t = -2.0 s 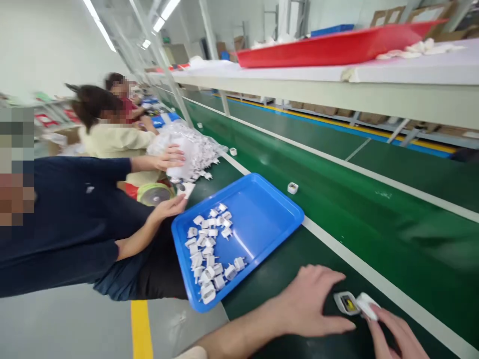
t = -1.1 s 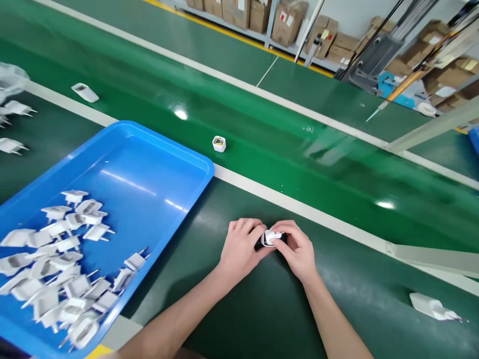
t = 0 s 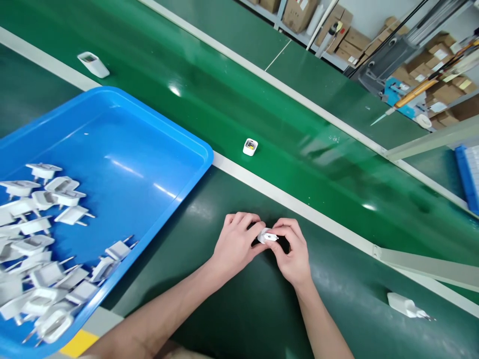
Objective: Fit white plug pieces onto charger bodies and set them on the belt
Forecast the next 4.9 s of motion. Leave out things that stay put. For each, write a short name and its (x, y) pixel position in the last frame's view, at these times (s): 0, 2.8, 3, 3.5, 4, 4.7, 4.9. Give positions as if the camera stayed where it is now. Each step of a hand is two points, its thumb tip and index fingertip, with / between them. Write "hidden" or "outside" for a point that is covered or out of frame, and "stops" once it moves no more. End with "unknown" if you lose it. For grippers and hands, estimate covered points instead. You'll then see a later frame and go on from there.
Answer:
white charger body: (250, 147) (253, 244) (263, 239) (261, 236) (260, 235) (261, 241) (261, 240)
white two-pin plug piece: hidden (233, 227) (282, 247) (278, 242) (283, 245) (280, 249) (279, 261)
left hand: (270, 239)/(264, 231) (263, 229)/(261, 233) (267, 241)/(263, 237) (260, 238)/(265, 227) (259, 237)/(263, 233) (267, 245)/(278, 232) (273, 254)/(285, 253)
right hand: (270, 236)/(268, 235) (230, 235)/(232, 228) (285, 250)/(281, 244) (275, 245)/(276, 242) (279, 250)/(281, 245) (280, 251)/(281, 250) (280, 257)/(277, 259)

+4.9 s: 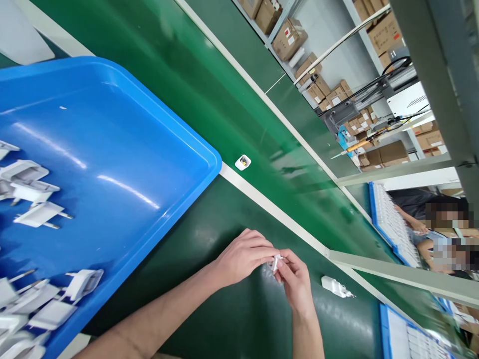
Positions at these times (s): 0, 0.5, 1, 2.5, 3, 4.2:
white charger body: (266, 245) (265, 243) (265, 243) (259, 249) (259, 250) (305, 265)
white two-pin plug piece: (276, 263) (273, 270) (272, 279) (263, 247) (262, 248) (312, 270)
left hand: (273, 257)/(280, 256) (272, 260)/(278, 268) (272, 267)/(271, 280) (262, 254)/(263, 245) (265, 253)/(264, 245) (261, 246)/(263, 238)
right hand: (277, 259)/(271, 262) (277, 267)/(273, 275) (277, 277)/(274, 287) (273, 250)/(265, 252) (273, 252)/(262, 254) (319, 271)/(316, 275)

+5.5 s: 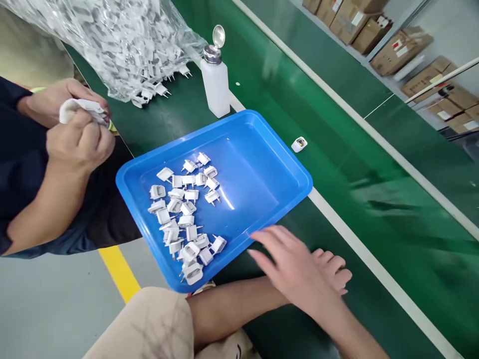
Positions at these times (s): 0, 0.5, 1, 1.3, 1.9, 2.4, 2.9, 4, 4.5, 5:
white charger body: hidden (350, 281) (357, 275) (363, 274) (365, 274) (363, 272) (363, 273) (365, 267) (369, 258) (365, 252)
white two-pin plug piece: (219, 244) (215, 251) (339, 256) (364, 289) (363, 287) (353, 282) (349, 279) (343, 278) (346, 278) (346, 281)
left hand: (334, 275)/(334, 272) (342, 289)/(341, 279) (347, 270)/(344, 268) (342, 287)/(342, 275) (343, 287)/(344, 276) (345, 286)/(346, 276) (343, 286)/(345, 275) (344, 282)/(345, 276) stops
right hand: (260, 248)/(257, 240) (213, 254)/(219, 247) (341, 260)/(343, 253) (372, 294)/(376, 283) (370, 292)/(368, 280) (355, 285)/(353, 285) (355, 288)/(345, 277) (350, 285)/(341, 277) (354, 287)/(347, 276) (351, 287)/(347, 275)

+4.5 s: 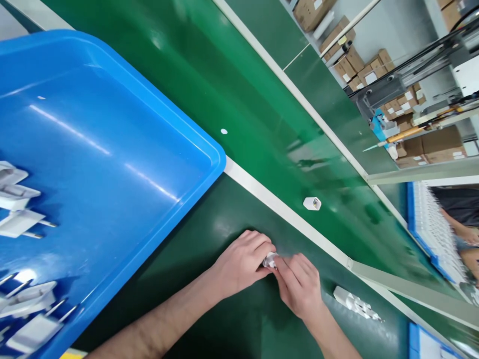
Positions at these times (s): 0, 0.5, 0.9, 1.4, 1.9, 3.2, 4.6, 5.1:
white charger body: hidden hidden hidden hidden hidden hidden (289, 240) (271, 259)
left hand: (271, 263)/(273, 257) (272, 263)/(273, 257) (276, 263)/(274, 256) (274, 263)/(274, 256) (276, 265)/(274, 256) (272, 261)/(275, 255) (274, 272)/(276, 241) (261, 260)/(265, 253)
right hand: (278, 267)/(270, 260) (276, 267)/(270, 258) (280, 266)/(276, 259) (277, 267)/(272, 259) (277, 267)/(269, 257) (274, 263)/(267, 263) (295, 243)/(291, 242) (111, 253)/(112, 233)

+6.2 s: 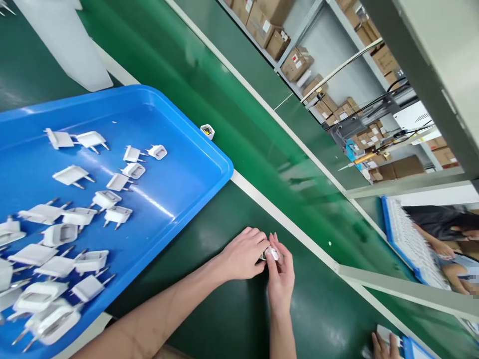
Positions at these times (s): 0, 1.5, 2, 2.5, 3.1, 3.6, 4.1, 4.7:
white charger body: (264, 255) (268, 244) (270, 247) (350, 293) stops
white two-pin plug piece: (272, 254) (272, 252) (274, 251) (361, 301) stops
white charger body: (207, 132) (207, 132) (207, 132) (207, 132) (270, 217) (262, 228) (268, 243) (265, 250)
white two-pin plug piece: (117, 214) (117, 214) (117, 214) (117, 214) (117, 214) (117, 214) (277, 242) (284, 256)
left hand: (266, 259)/(267, 253) (268, 261)/(261, 254) (267, 266)/(263, 252) (270, 279)/(270, 248) (258, 239)/(260, 213) (261, 247)/(268, 228) (264, 248)/(266, 237) (268, 257)/(268, 245)
right hand: (272, 254)/(275, 243) (268, 259)/(270, 257) (273, 260)/(273, 258) unknown

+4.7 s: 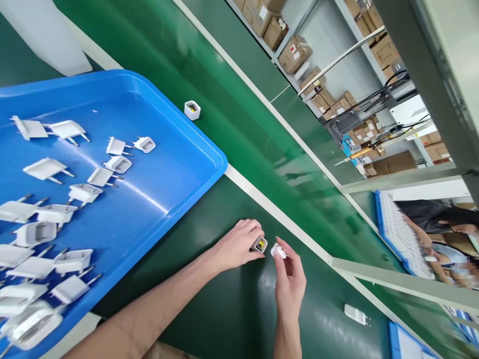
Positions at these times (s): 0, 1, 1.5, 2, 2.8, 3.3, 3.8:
white charger body: (260, 244) (258, 244) (258, 242) (352, 310) hidden hidden hidden
white two-pin plug piece: (278, 251) (263, 245) (263, 243) hidden hidden hidden hidden
white charger body: (192, 110) (192, 110) (192, 110) (192, 110) (260, 223) (260, 231) hidden
white two-pin plug piece: (73, 261) (73, 261) (73, 261) (73, 261) (73, 261) (73, 261) (260, 242)
left hand: (262, 252)/(263, 241) (264, 249)/(259, 243) (260, 248)/(261, 241) (257, 253)/(268, 230) (247, 232)/(245, 203) (254, 233)/(262, 231) (260, 234)/(256, 226)
right hand: (277, 253)/(279, 246) (264, 247)/(263, 244) (266, 244)/(263, 242) (336, 287)/(341, 286) (254, 220)/(240, 215) (88, 266)/(37, 283) (257, 242)/(254, 232)

